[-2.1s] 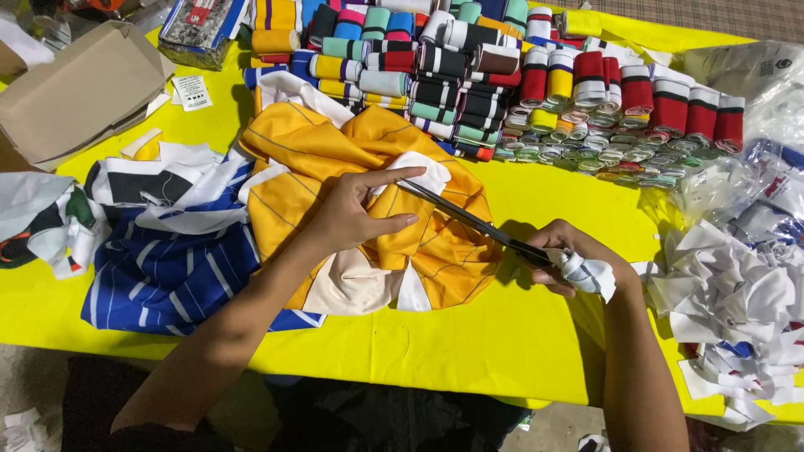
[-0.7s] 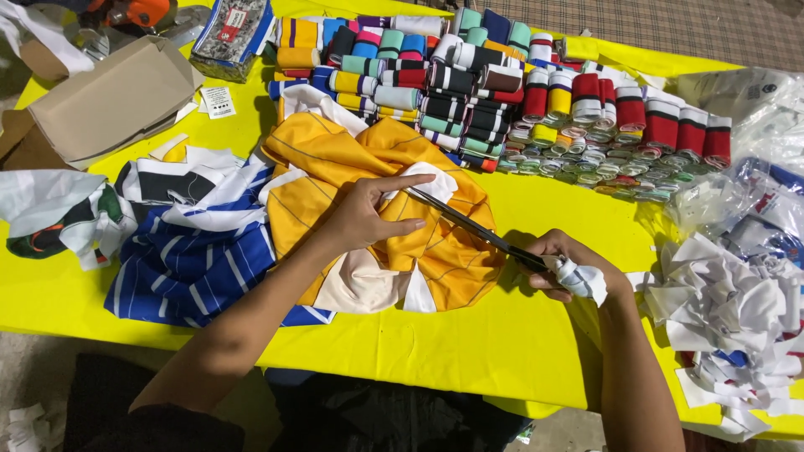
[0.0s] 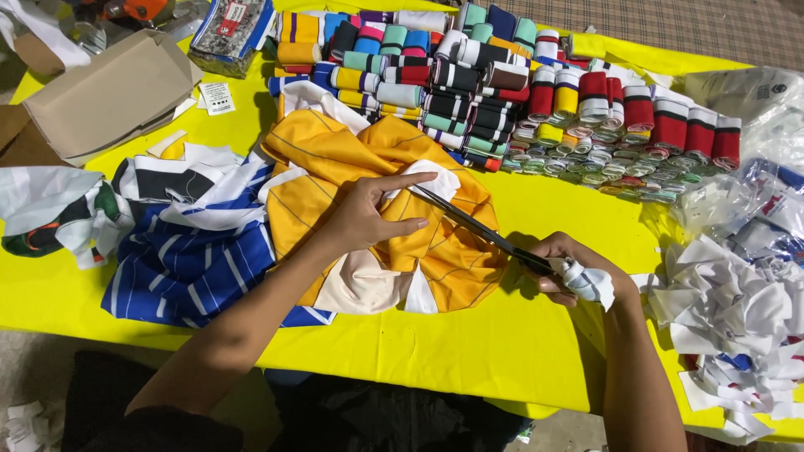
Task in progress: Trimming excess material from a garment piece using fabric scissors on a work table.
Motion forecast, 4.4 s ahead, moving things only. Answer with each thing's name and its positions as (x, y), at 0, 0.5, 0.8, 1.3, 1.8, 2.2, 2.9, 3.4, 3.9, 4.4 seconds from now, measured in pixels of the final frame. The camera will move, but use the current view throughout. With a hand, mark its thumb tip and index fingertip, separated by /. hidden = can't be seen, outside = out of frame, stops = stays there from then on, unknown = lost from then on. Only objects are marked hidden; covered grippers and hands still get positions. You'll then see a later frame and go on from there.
left hand: (419, 232)/(429, 177) (421, 230)/(430, 177) (422, 229)/(432, 175) (423, 227)/(432, 172) (421, 229)/(430, 171) (416, 211)/(427, 178) (416, 219)/(425, 177) stops

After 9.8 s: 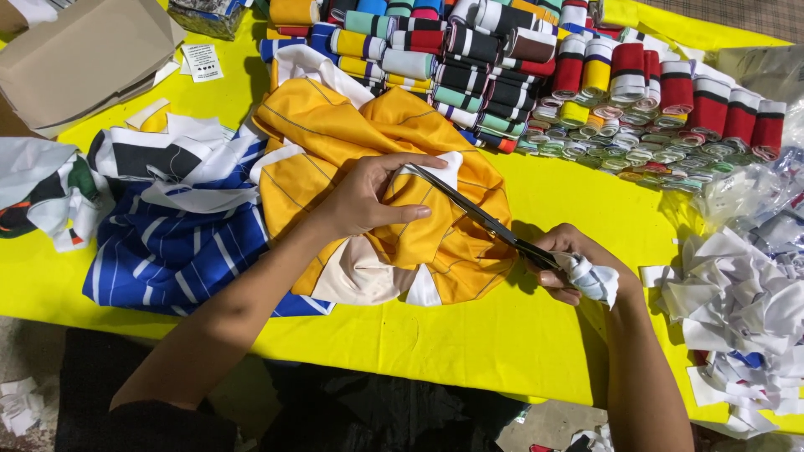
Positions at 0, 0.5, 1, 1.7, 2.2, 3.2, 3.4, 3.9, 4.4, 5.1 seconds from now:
large black fabric scissors: (506, 234) (507, 233) (534, 202) (559, 171) (590, 200) (581, 182) (597, 184) (547, 194) (549, 190) (528, 190)
yellow pinstriped garment piece: (382, 191) (382, 191) (380, 190) (382, 193) (399, 195) (398, 194) (409, 184) (393, 181) (394, 179) (388, 177)
left hand: (428, 218)/(441, 162) (426, 208)/(438, 148) (432, 208)/(431, 138) (425, 273)/(425, 235) (405, 153)/(417, 165) (355, 223)/(386, 190) (402, 116)/(416, 94) (490, 272)/(455, 280) (450, 185)/(453, 169) (476, 224)/(482, 204)
right hand: (531, 276)/(550, 289) (537, 278)/(551, 289) (535, 270)/(537, 268) (513, 223)/(528, 215) (549, 255)/(561, 250) (531, 225)/(543, 235) (547, 222)/(558, 229) (496, 231)/(507, 232) (484, 240)/(509, 242) (501, 232)/(505, 232)

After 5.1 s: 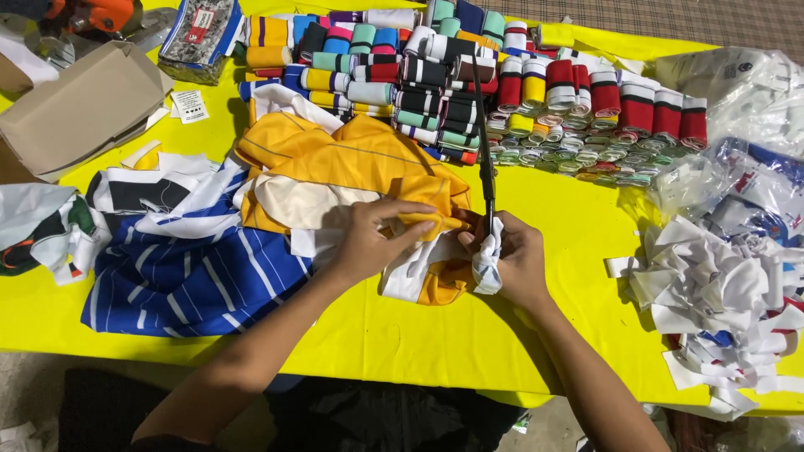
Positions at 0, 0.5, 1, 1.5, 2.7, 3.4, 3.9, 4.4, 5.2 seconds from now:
large black fabric scissors: (489, 195) (512, 201) (460, 200) (450, 230) (439, 228) (447, 229) stops
left hand: (439, 227)/(442, 208) (415, 209)/(417, 177) (419, 212)/(426, 197) (416, 166)/(415, 141) (400, 176)/(382, 119) (398, 186)/(384, 123) (401, 197)/(383, 119) stops
right hand: (468, 236)/(472, 235) (459, 246)/(473, 255) (439, 251)/(449, 253) (481, 278)/(471, 291) (463, 274)/(450, 291) (472, 283)/(463, 291) (473, 287)/(468, 294) stops

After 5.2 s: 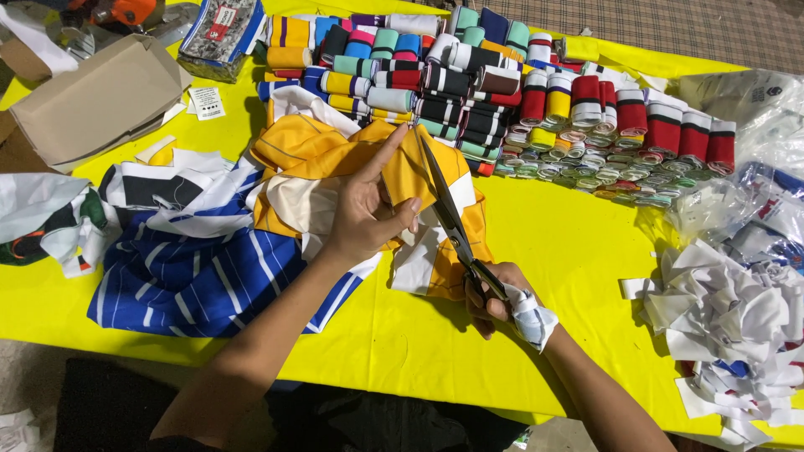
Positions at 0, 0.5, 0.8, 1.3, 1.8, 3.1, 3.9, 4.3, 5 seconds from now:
left hand: (421, 211)/(402, 125) (423, 206)/(400, 122) (423, 207)/(401, 121) (428, 210)/(400, 122) (428, 214)/(400, 122) (431, 223)/(399, 132) stops
right hand: (486, 306)/(480, 311) (483, 308)/(479, 313) (483, 307)/(473, 308) (482, 311)/(473, 311) (482, 312)/(475, 313) (477, 309)/(471, 308) (465, 309)/(465, 305) (464, 306)/(464, 301) (458, 304)/(468, 308)

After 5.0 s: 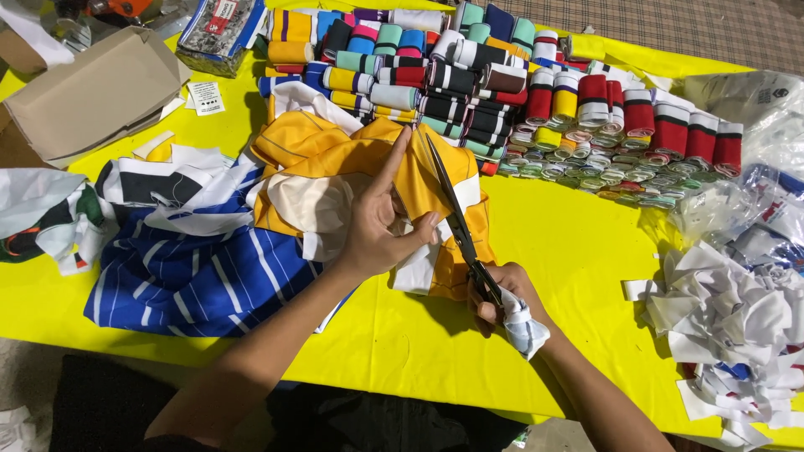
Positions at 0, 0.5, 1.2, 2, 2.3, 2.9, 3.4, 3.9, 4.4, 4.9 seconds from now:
large black fabric scissors: (465, 244) (466, 243) (453, 206) (460, 218) stops
left hand: (436, 226)/(403, 131) (427, 202)/(410, 134) (433, 136)/(415, 77) (438, 173)/(413, 93) (438, 177)/(412, 96) (440, 177)/(409, 93) (437, 179)/(410, 96) (441, 183)/(410, 100) (442, 189)/(411, 106) (445, 192)/(414, 108)
right hand: (461, 304)/(470, 308) (460, 302)/(463, 302) (466, 253)/(468, 264) (461, 281)/(458, 276) (462, 281)/(459, 278) (462, 283)/(460, 280) (462, 284)/(462, 284) stops

